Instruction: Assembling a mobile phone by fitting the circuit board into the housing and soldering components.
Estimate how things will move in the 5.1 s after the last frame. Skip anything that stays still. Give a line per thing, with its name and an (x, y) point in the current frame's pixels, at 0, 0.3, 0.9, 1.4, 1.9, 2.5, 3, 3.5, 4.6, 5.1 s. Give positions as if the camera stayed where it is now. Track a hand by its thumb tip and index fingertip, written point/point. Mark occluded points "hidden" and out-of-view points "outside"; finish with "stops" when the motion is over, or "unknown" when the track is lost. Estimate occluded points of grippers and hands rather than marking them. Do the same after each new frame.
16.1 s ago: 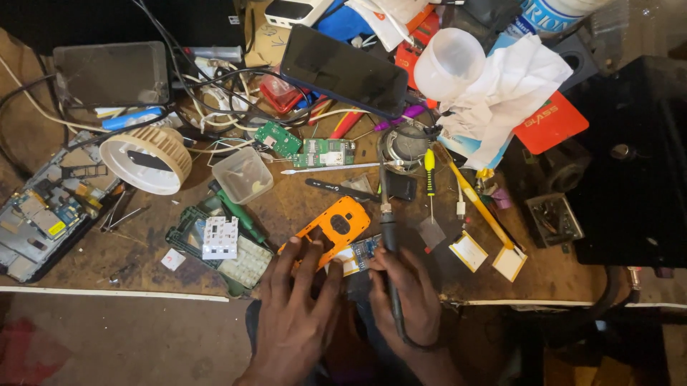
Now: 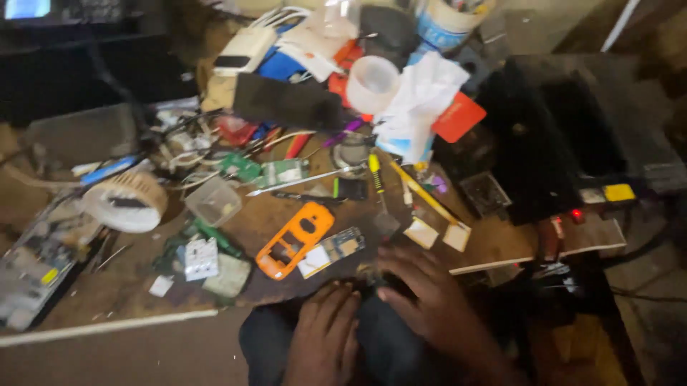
blue phone circuit board with screen: (331, 251) (331, 251) (321, 270) (328, 274) (328, 269) (325, 274) (315, 279) (322, 292) (321, 292) (317, 292)
black phone battery with green edge: (350, 189) (350, 189) (350, 189) (347, 191) (358, 193) (353, 232) (320, 271) (309, 275) stops
left hand: (356, 325)/(359, 296) (354, 320)/(346, 285) (317, 299)/(327, 283) (336, 299)/(329, 288) (333, 292)/(330, 289) (326, 293)/(323, 292) (317, 298)/(315, 294) (311, 298)/(309, 293) (305, 297)/(309, 287) (305, 298)/(308, 290)
right hand: (384, 293)/(382, 264) (348, 257)/(338, 230) (327, 295)/(329, 256) (358, 202)/(348, 187) (359, 207)/(360, 184) (351, 246)/(346, 227) (325, 261)/(311, 249) (317, 277)/(303, 262) (318, 283)/(315, 283) (320, 312)/(321, 297)

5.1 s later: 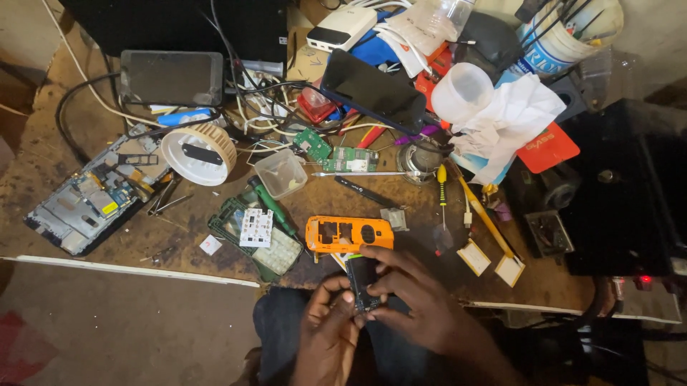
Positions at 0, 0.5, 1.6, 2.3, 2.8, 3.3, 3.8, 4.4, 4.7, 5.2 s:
blue phone circuit board with screen: (357, 289) (357, 290) (356, 289) (356, 288) (356, 288) (357, 285) (363, 278) (365, 269) (374, 263) (383, 248)
black phone battery with green edge: (363, 278) (362, 278) (362, 278) (361, 278) (361, 277) (374, 274) (410, 200) stops
left hand: (350, 294)/(353, 286) (350, 293)/(351, 287) (350, 293)/(352, 286) (350, 295)/(347, 287) (350, 293)/(350, 287) (350, 292)/(351, 285) (355, 291)/(356, 287) (366, 303)/(370, 291) (360, 299)/(367, 292) (341, 278)/(339, 241)
right hand: (370, 313)/(374, 298) (370, 310)/(376, 302) (372, 309)/(376, 303) (371, 311)/(376, 303) (370, 309)/(376, 301) (375, 279)/(377, 260) (421, 193)/(400, 187) (383, 305)/(386, 283) (402, 282)/(396, 266) (419, 239)/(407, 236)

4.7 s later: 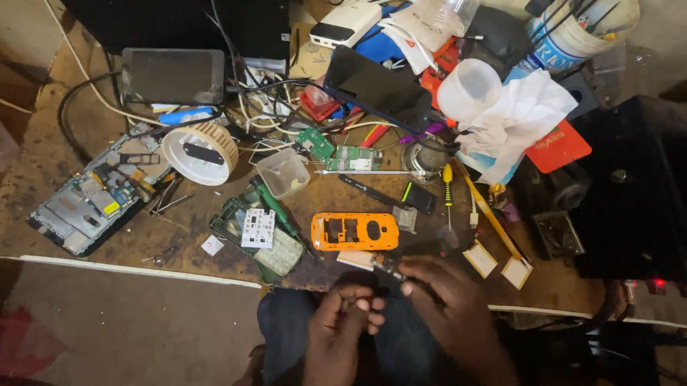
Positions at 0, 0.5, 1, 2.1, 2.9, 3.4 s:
orange phone housing: (354, 231) (354, 231) (368, 227) (364, 266) (353, 256) (351, 256)
blue phone circuit board with screen: (378, 266) (385, 253) (383, 254) (398, 251) (387, 264) (386, 264)
left hand: (364, 302)/(371, 294) (345, 282)/(342, 244) (342, 260)/(353, 220) (339, 251)/(347, 249) (394, 298)/(378, 264) (392, 296)/(377, 264)
right hand: (407, 286)/(401, 269) (425, 241)/(412, 237) (428, 237)/(413, 236) (441, 256)/(433, 252) (411, 278)/(404, 275) (406, 244)/(416, 222)

